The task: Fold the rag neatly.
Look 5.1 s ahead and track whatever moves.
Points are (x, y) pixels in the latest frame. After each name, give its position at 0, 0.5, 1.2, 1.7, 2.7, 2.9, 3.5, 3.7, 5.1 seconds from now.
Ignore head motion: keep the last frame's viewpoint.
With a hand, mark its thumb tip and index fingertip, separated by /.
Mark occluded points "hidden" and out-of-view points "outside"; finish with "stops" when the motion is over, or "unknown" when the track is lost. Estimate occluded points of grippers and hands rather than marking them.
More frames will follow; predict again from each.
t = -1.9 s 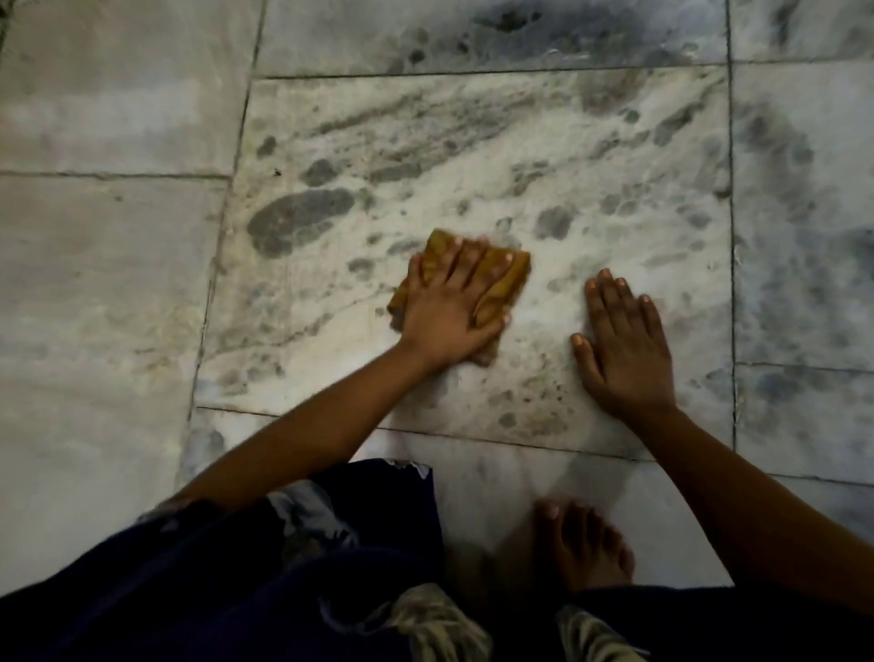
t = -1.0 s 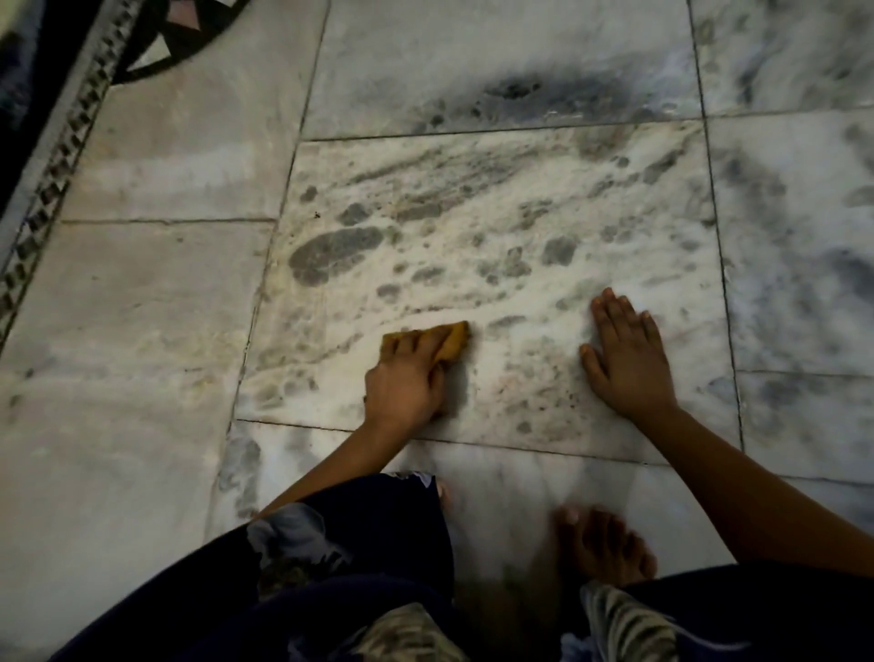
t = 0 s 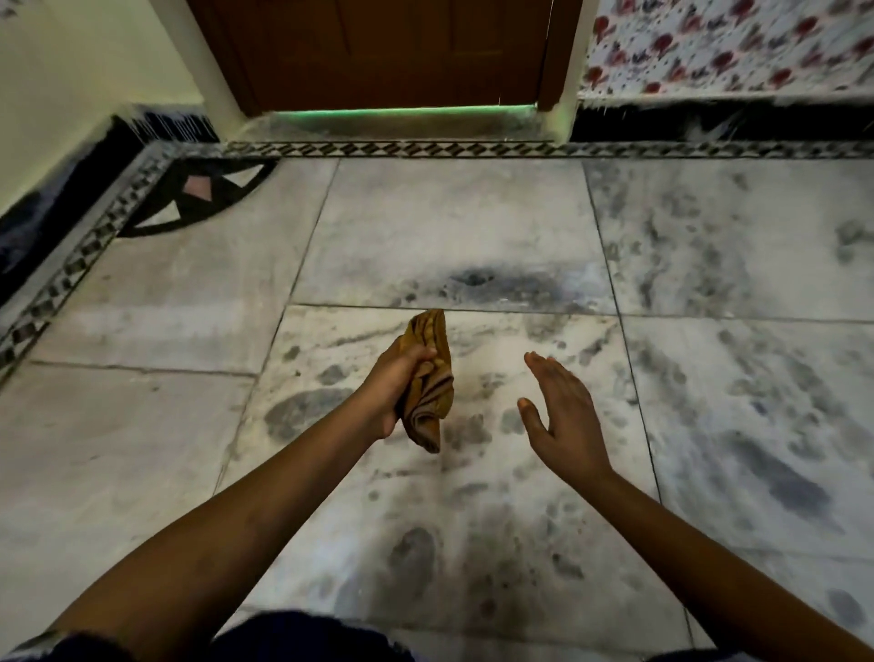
mustard-brown patterned rag: (426, 379) (379, 275) hidden hidden hidden hidden hidden hidden hidden
left hand: (433, 351)/(440, 345) (369, 239)/(380, 240) unknown
right hand: (522, 396)/(525, 357) (462, 254)/(472, 223) unknown

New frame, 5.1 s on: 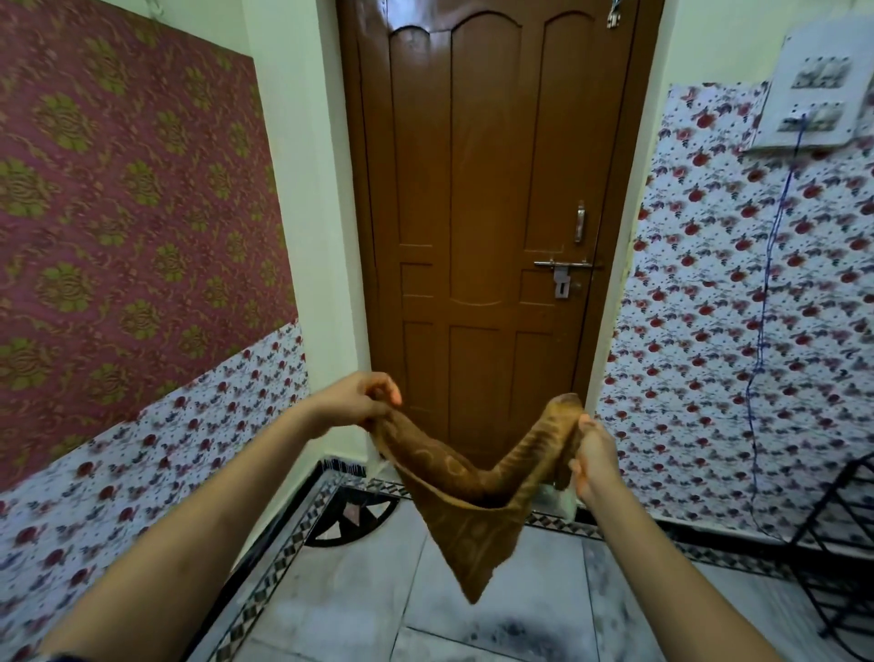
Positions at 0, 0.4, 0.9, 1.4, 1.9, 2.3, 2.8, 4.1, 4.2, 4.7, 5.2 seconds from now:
mustard-brown patterned rag: (475, 502) (479, 502) (469, 503) (476, 531) (473, 505) (512, 535) (512, 508) (514, 486) (504, 472) (525, 484) (492, 451)
left hand: (383, 409)/(398, 411) (314, 373)/(337, 380) (395, 382)/(408, 371) (468, 398)/(473, 391) (478, 401)/(480, 393) (471, 428)/(484, 416) (478, 448)/(481, 439) (441, 426)/(442, 428) (437, 410)/(447, 410) (426, 413)/(449, 416) (435, 372)/(434, 375)
right hand: (580, 421)/(565, 420) (602, 453)/(593, 458) (510, 451)/(505, 448) (477, 419)/(471, 409) (486, 409)/(484, 402) (491, 404)/(489, 397) (520, 399)/(519, 393) (589, 418)/(589, 410) (585, 417)/(584, 411) (600, 388)/(602, 382) (597, 395)/(600, 381)

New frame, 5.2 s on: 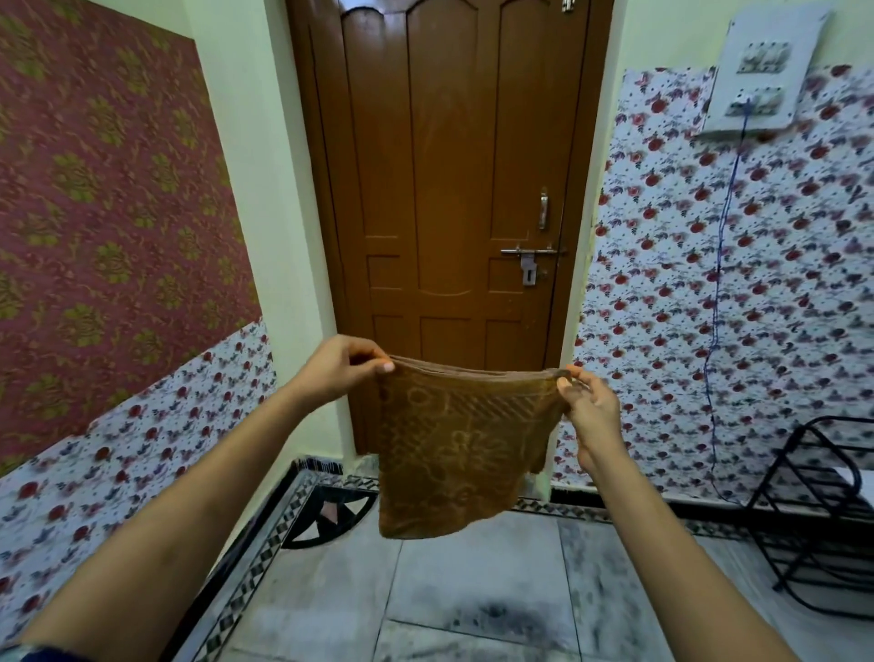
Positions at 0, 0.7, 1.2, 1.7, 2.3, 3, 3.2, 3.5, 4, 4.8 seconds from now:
mustard-brown patterned rag: (457, 444) (438, 443) (432, 467) (440, 480) (438, 485) (421, 462) (461, 463) (428, 438) (388, 398) (423, 456)
left hand: (397, 366)/(395, 370) (361, 351)/(376, 357) (386, 370)/(392, 365) (441, 361)/(443, 362) (429, 362)/(434, 361) (390, 353)/(416, 357) (437, 390)/(431, 379) (448, 348)/(439, 358) (326, 291)/(335, 300) (431, 425)/(423, 414)
right hand: (560, 381)/(562, 367) (532, 393)/(527, 378) (502, 384)/(497, 382) (454, 393)/(444, 367) (438, 379)/(437, 368) (453, 373)/(452, 373) (441, 364)/(441, 365) (447, 376)/(444, 365) (444, 449)/(435, 431) (461, 403)/(430, 421)

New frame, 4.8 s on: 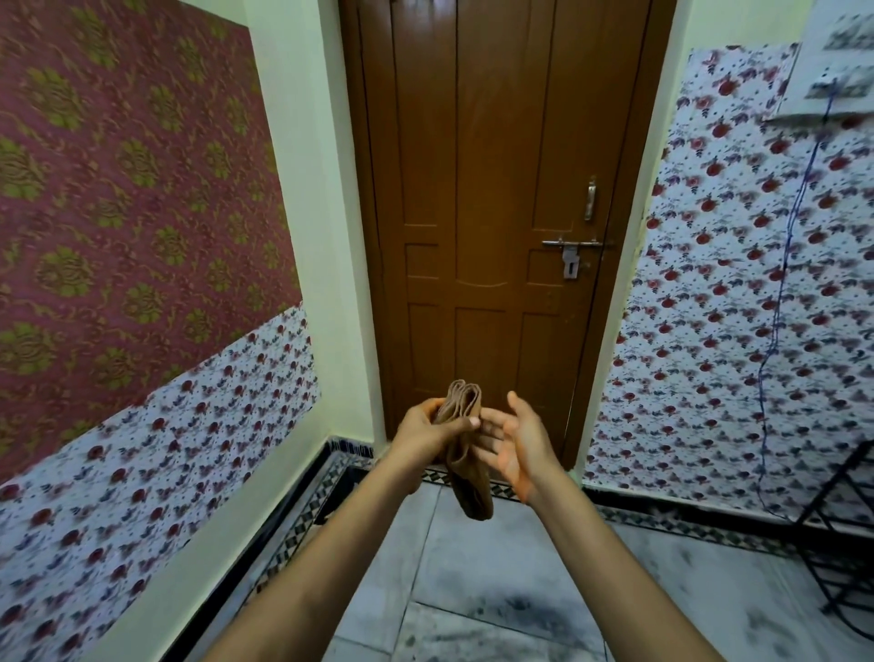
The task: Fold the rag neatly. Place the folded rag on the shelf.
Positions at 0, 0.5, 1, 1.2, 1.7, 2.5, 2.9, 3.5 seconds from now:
mustard-brown patterned rag: (466, 448) (474, 426) (473, 488) (497, 506) (694, 537) outside outside outside
left hand: (475, 418)/(467, 406) (443, 410)/(447, 407) (444, 468)/(445, 471) (463, 484)/(465, 476) (659, 512)/(663, 501) outside outside outside
right hand: (506, 397)/(473, 413) (499, 407)/(490, 434) (488, 470)/(490, 470) (514, 486)/(514, 486) (719, 516)/(707, 515) outside outside outside

